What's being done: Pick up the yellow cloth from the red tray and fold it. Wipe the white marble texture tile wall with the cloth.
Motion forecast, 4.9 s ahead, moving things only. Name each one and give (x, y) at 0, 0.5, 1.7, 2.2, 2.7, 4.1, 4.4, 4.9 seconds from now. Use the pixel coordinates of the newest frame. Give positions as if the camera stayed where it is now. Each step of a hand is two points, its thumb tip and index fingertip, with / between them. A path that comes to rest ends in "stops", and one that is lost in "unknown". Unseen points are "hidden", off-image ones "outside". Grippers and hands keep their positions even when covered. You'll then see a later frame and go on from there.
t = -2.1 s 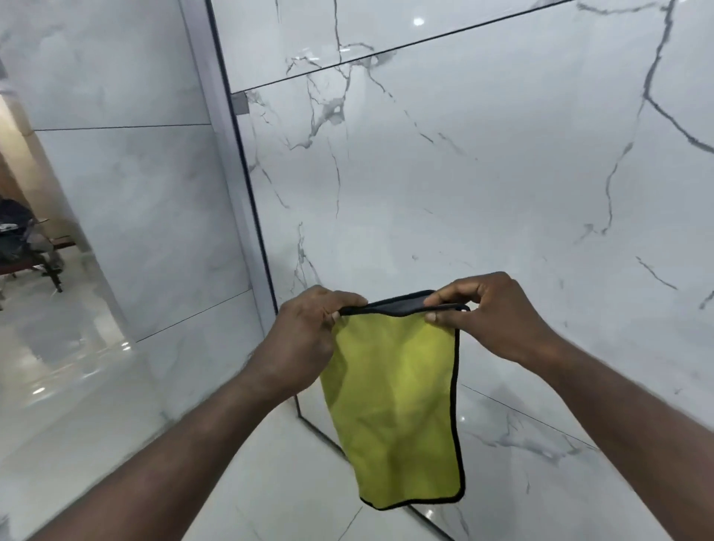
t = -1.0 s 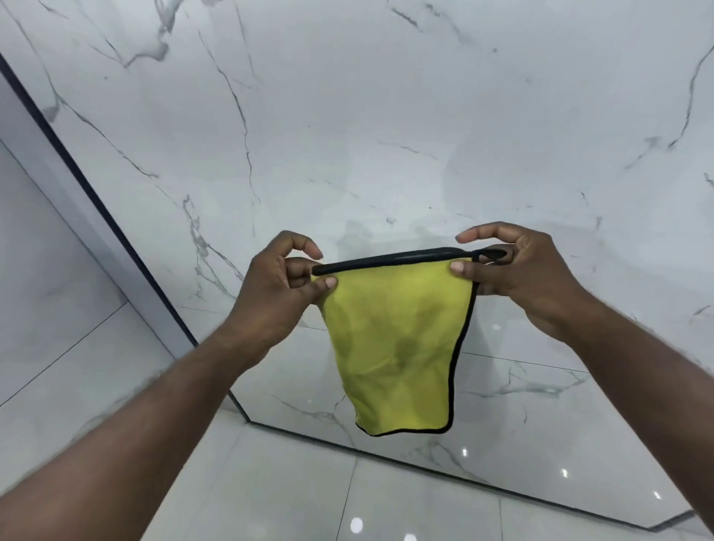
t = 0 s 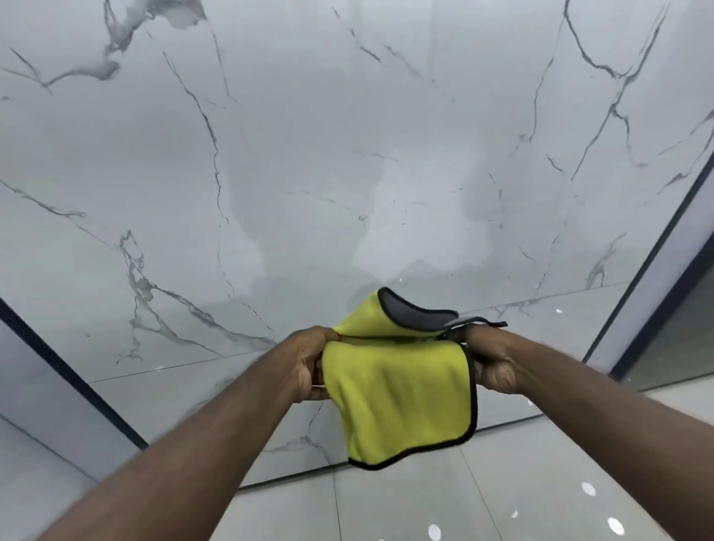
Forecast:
yellow cloth with black trim: (399, 382) (416, 313) (261, 207) (85, 219) outside outside outside outside
left hand: (343, 344)/(346, 351) (377, 306)/(358, 276) (273, 191)/(238, 189) (15, 163)/(55, 168) outside outside outside outside
right hand: (442, 346)/(429, 346) (469, 317)/(462, 282) (293, 186)/(263, 180) (86, 260)/(104, 234) outside outside outside outside

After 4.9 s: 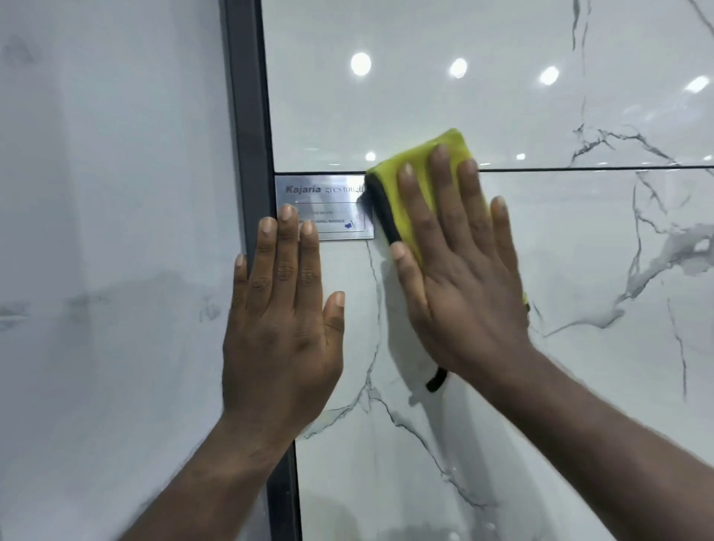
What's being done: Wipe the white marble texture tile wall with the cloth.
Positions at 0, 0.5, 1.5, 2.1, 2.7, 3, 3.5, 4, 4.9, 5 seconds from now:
yellow cloth with black trim: (433, 212) (459, 240) (620, 208) (676, 201) (713, 223) (701, 224) outside outside outside outside
left hand: (326, 293)/(296, 230) (334, 295)/(299, 227) (484, 268)/(462, 182) (583, 250)/(564, 170) (578, 263)/(564, 190) (582, 263)/(562, 190) (647, 252)/(632, 179) outside outside outside
right hand: (408, 255)/(419, 185) (441, 282)/(436, 218) (596, 238)/(615, 177) (644, 239)/(661, 183) (687, 259)/(698, 209) (680, 273)/(686, 224) outside outside outside outside

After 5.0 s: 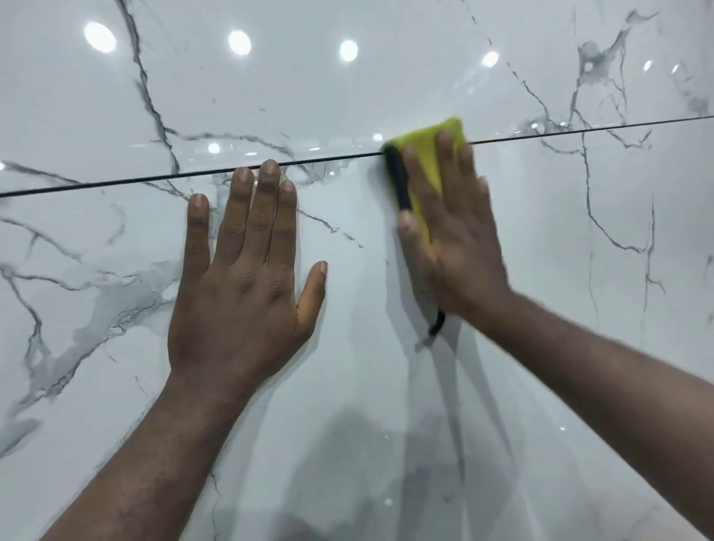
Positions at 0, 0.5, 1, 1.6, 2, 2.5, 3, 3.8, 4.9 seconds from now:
yellow cloth with black trim: (430, 178) (428, 185) (483, 192) (572, 167) (575, 165) (592, 134) (619, 131) (671, 123) (667, 172)
left hand: (312, 259)/(273, 179) (315, 261)/(274, 179) (423, 204)/(400, 129) (479, 201)/(466, 137) (480, 201)/(467, 138) (492, 203)/(469, 136) (541, 189)/(526, 123) (588, 183)/(586, 131) (609, 185)/(600, 131)
right hand: (407, 223)/(413, 164) (408, 217)/(413, 157) (478, 235)/(476, 186) (553, 187)/(564, 138) (560, 177)/(574, 129) (569, 143)/(589, 96) (588, 157)/(603, 108) (644, 142)/(660, 99) (656, 202)/(662, 163)

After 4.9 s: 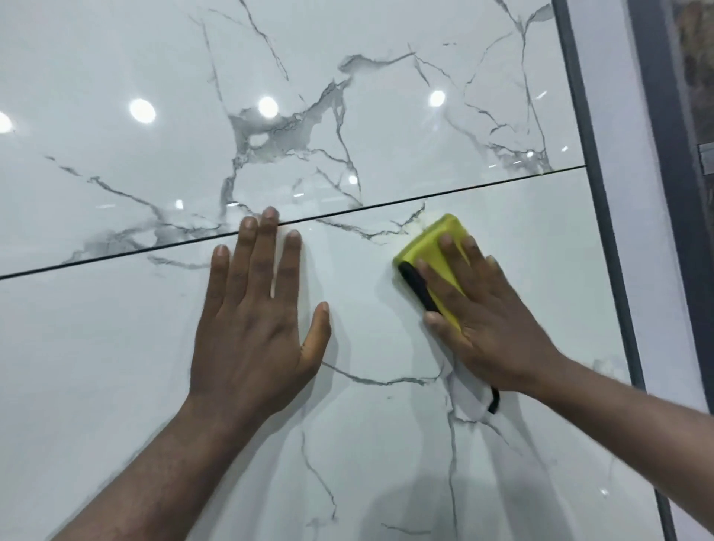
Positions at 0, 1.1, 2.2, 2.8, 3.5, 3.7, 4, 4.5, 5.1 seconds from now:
yellow cloth with black trim: (441, 268) (582, 179) (569, 246) (597, 218) (574, 283) (602, 229) (586, 266) (591, 255) (574, 216)
left hand: (315, 302)/(276, 228) (480, 252)/(459, 195) (483, 251)/(462, 196) (480, 256)/(461, 201) (482, 258)/(461, 203) stops
right hand: (434, 311)/(428, 256) (553, 199)/(565, 153) (559, 276)/(557, 240) (580, 233)/(587, 192) (566, 303)/(572, 257) (569, 244)/(583, 199) (570, 296)/(574, 243) (570, 273)/(580, 219) (553, 254)/(555, 199)

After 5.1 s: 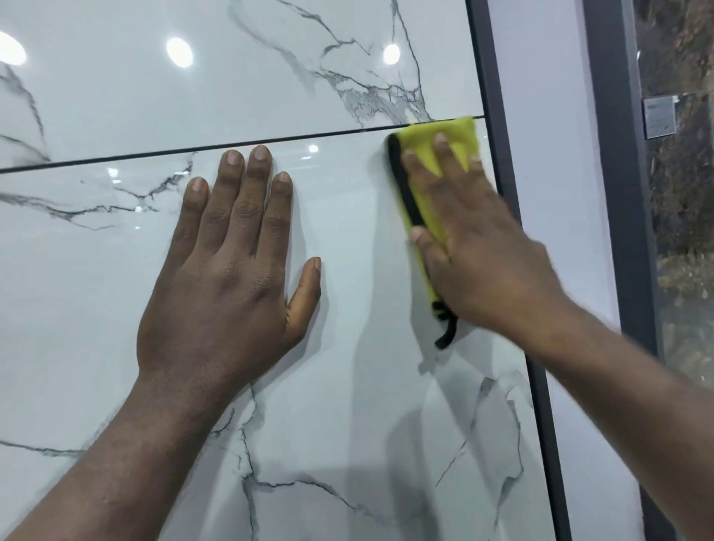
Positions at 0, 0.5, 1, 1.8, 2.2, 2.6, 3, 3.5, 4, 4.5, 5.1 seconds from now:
yellow cloth with black trim: (437, 184) (408, 225) (391, 271) (229, 274) (203, 299) (219, 306) (206, 303) (102, 322) outside outside outside
left hand: (302, 251)/(262, 168) (303, 256)/(263, 173) (293, 278)/(263, 192) outside outside outside outside outside outside outside outside
right hand: (415, 241)/(409, 157) (398, 286)/(385, 205) (395, 336)/(383, 261) (227, 360)/(186, 265) (190, 362)/(162, 262) (201, 360)/(181, 257) (188, 356)/(140, 255) (99, 393)/(50, 288) outside outside outside

